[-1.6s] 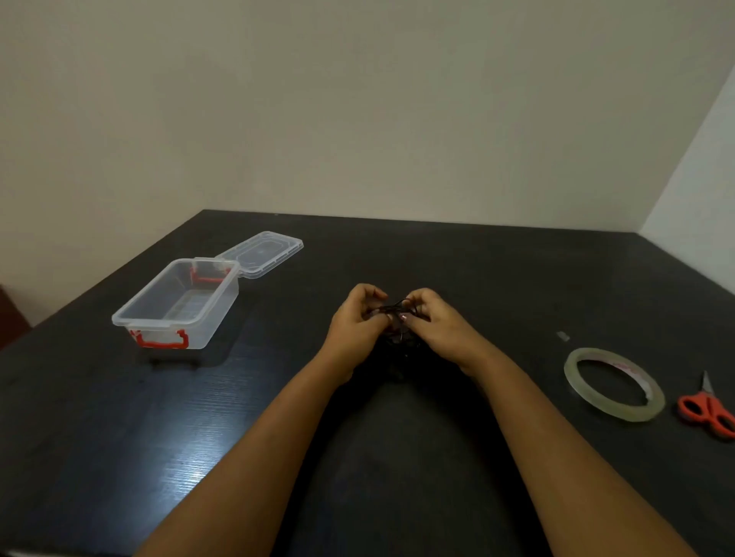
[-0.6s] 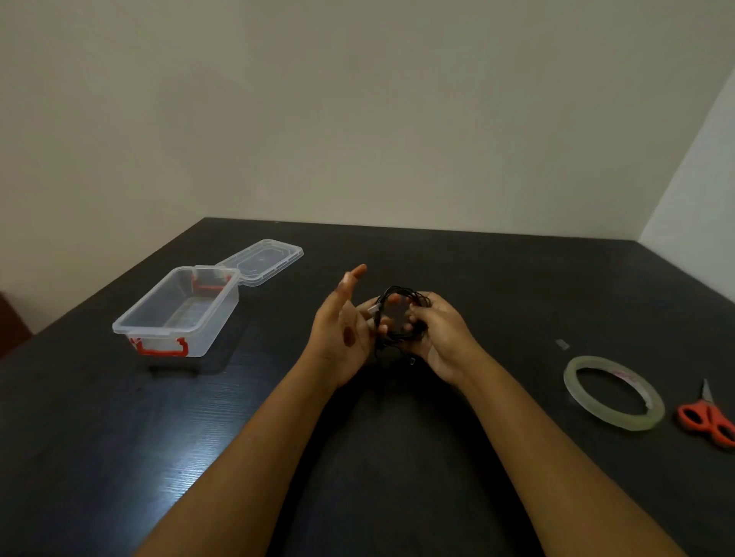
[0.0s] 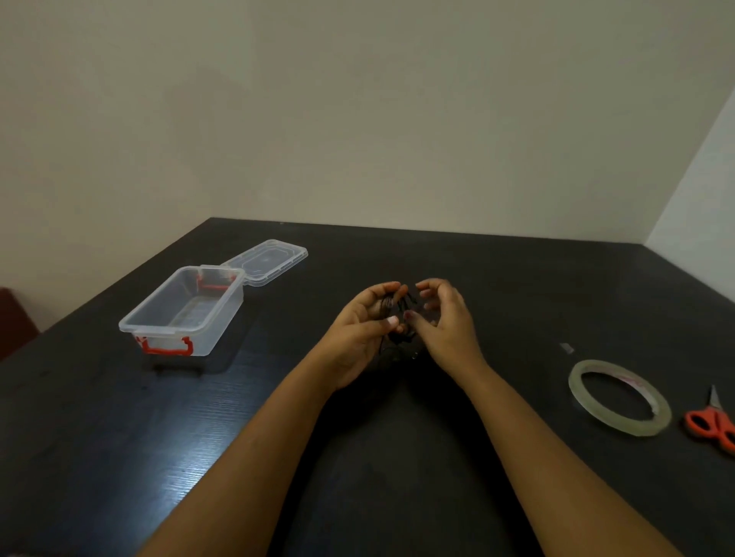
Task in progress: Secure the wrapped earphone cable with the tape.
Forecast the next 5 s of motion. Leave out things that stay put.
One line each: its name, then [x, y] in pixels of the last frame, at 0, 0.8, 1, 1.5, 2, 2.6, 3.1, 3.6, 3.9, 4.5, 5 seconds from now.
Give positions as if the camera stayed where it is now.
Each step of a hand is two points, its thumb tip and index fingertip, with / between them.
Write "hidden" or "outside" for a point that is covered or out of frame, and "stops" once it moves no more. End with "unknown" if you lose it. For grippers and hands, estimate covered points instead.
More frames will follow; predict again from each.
black wired earphones: [402, 317] [392, 329] [386, 330] [382, 334] [382, 333] [385, 328] [391, 332] [391, 335] [391, 333] [381, 330] [393, 328]
small piece of clear tape: hidden [421, 293] [404, 300] [398, 305] [391, 308] [393, 309] [393, 310] [395, 306] [400, 303] [391, 305] [416, 282]
left hand: [395, 325]/[403, 290] [384, 323]/[402, 292] [398, 313]/[402, 303] [394, 304]/[394, 300] [388, 302]/[392, 309] [386, 303]/[391, 312] [388, 304]/[392, 313] [383, 296]/[389, 307] [378, 294]/[398, 295] [362, 293]/[378, 285] [383, 294]/[388, 303]
right hand: [410, 312]/[415, 288] [428, 288]/[418, 277] [412, 297]/[406, 283] [401, 303]/[401, 289] [389, 313]/[387, 302] [406, 311]/[394, 294] [403, 309]/[394, 305] [412, 304]/[398, 304] [406, 299]/[398, 296] [385, 309]/[390, 291] [389, 314]/[413, 256]

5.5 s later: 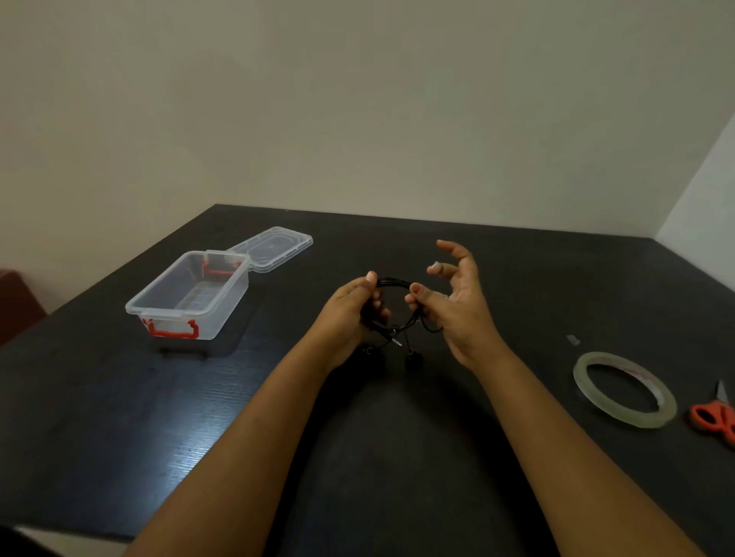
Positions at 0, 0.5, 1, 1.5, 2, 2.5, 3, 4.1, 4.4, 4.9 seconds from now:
black wired earphones: [397, 312] [388, 303] [364, 292] [340, 287] [361, 303] [379, 313] [377, 305] [386, 311] [384, 312] [382, 319]
small piece of clear tape: [433, 269] [419, 284] [397, 293] [409, 292] [406, 294] [417, 295] [411, 295] [417, 294] [412, 296] [398, 298]
left hand: [374, 274]/[383, 293] [374, 276]/[400, 268] [344, 265]/[365, 251] [319, 263]/[327, 246] [358, 278]/[351, 255] [381, 290]/[398, 283] [380, 293]/[394, 280] [378, 285]/[402, 278] [375, 292]/[400, 298] [375, 303]/[400, 310]
right hand: [409, 288]/[433, 242] [399, 294]/[413, 258] [364, 320]/[390, 266] [387, 309]/[396, 268] [390, 308]/[391, 274] [396, 308]/[403, 277] [390, 298]/[403, 275] [395, 301]/[417, 272] [415, 292]/[415, 268] [401, 308]/[394, 287]

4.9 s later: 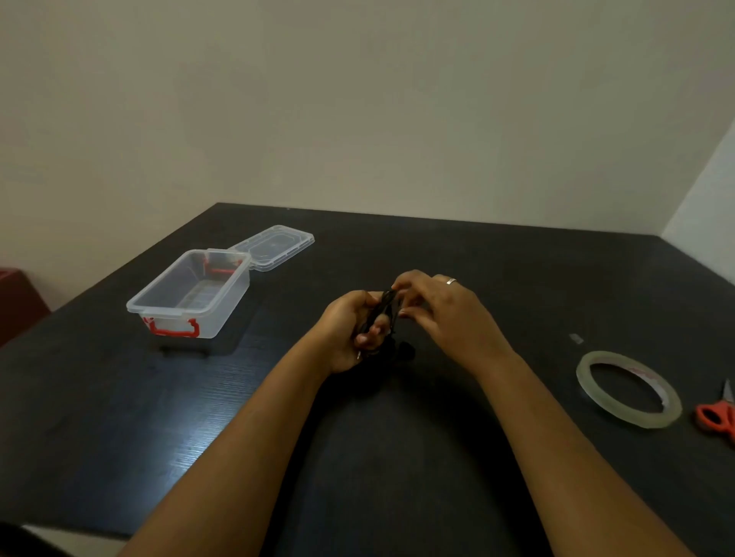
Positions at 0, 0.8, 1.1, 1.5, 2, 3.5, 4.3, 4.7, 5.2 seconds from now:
black wired earphones: [382, 318] [391, 325] [388, 324] [391, 335] [392, 331] stops
small piece of clear tape: [399, 296] [392, 304] [391, 308] [390, 314] [392, 309] [403, 300] hidden hidden hidden
left hand: [375, 301]/[401, 308] [391, 306]/[402, 320] [393, 306]/[401, 323] [386, 312]/[391, 315] [391, 303]/[393, 311] [396, 294]/[398, 308] [391, 288]/[398, 307] [389, 280]/[400, 304] [381, 275]/[400, 305]
right hand: [402, 306]/[394, 286] [401, 310]/[390, 295] [401, 310]/[393, 301] [406, 310]/[393, 313] [402, 304]/[392, 305] [408, 305]/[403, 293] [402, 308]/[391, 309] [392, 325]/[385, 302] [409, 304]/[391, 295]

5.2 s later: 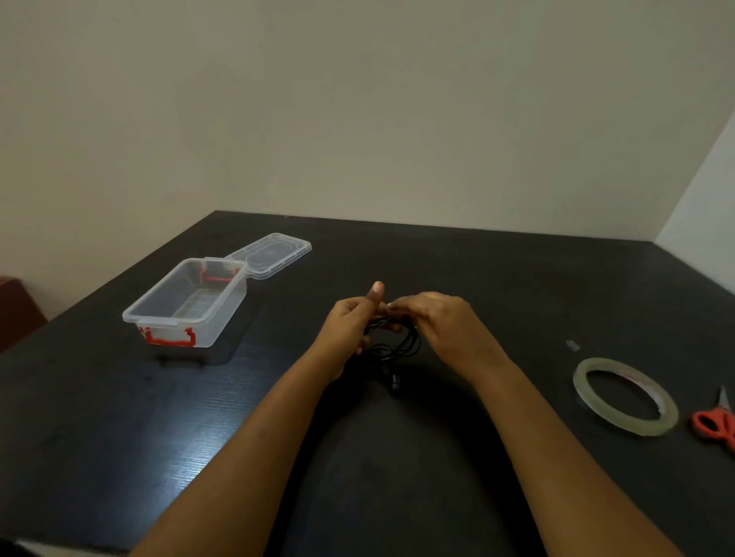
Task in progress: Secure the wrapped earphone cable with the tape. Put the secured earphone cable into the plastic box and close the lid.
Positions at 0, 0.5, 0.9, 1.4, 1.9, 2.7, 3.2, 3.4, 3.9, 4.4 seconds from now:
black wired earphones: [394, 339] [394, 341] [393, 340] [397, 342] [398, 335] [402, 323] [324, 296] [262, 268] [184, 265] [204, 302]
small piece of clear tape: hidden [394, 318] [397, 316] [401, 312] [406, 309] [411, 290] [325, 264] [262, 231] [176, 235] hidden
left hand: [378, 283]/[397, 313] [378, 281]/[399, 317] [380, 284]/[396, 308] [394, 297]/[402, 308] [393, 311]/[398, 311] [388, 306]/[395, 300] [291, 284]/[305, 276] [227, 258]/[240, 249] [163, 269]/[167, 267] [171, 282]/[175, 283]
right hand: [406, 312]/[388, 303] [398, 319]/[390, 313] [387, 337]/[383, 307] [399, 311]/[394, 317] [412, 288]/[417, 298] [416, 290]/[417, 278] [343, 292]/[337, 297] [278, 266]/[259, 275] [190, 268]/[196, 267] [215, 281]/[220, 268]

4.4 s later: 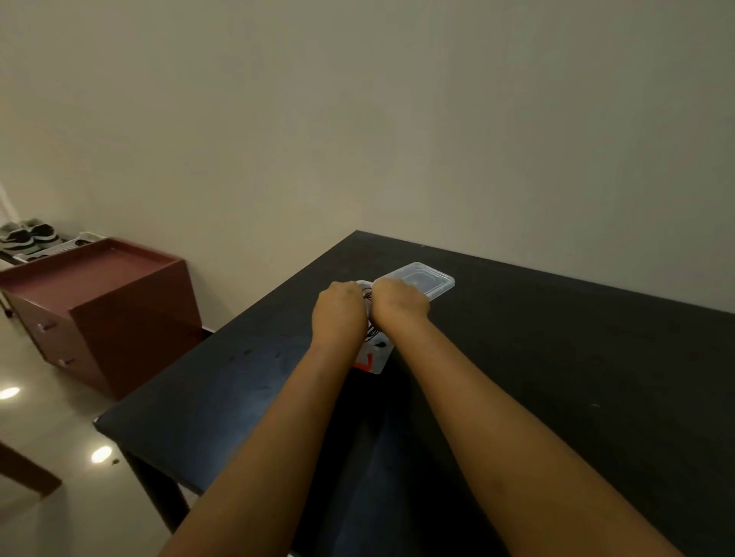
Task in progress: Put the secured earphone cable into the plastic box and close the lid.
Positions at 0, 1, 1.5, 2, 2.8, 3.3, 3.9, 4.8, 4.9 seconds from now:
clear plastic lid: [418, 281] [423, 290] [433, 304] [439, 307] [455, 318] [392, 294] [375, 310] [363, 312] [363, 314]
clear plastic box with red latches: [370, 339] [370, 339] [359, 325] [362, 327] [371, 329] [365, 333] [374, 328] [363, 328] [362, 329]
left hand: [349, 301]/[350, 302] [342, 294]/[347, 286] [314, 296]/[318, 289] [320, 307]/[331, 295] [326, 308]/[341, 299] [310, 284]/[342, 295] [333, 315]/[336, 301] [335, 314]/[321, 327] [334, 313]/[318, 322]
right hand: [383, 307]/[385, 294] [414, 310]/[413, 305] [433, 309]/[433, 303] [425, 329]/[427, 317] [442, 342]/[441, 328] [386, 324]/[392, 298] [355, 353]/[360, 326] [382, 300]/[383, 296] [382, 301]/[384, 292]

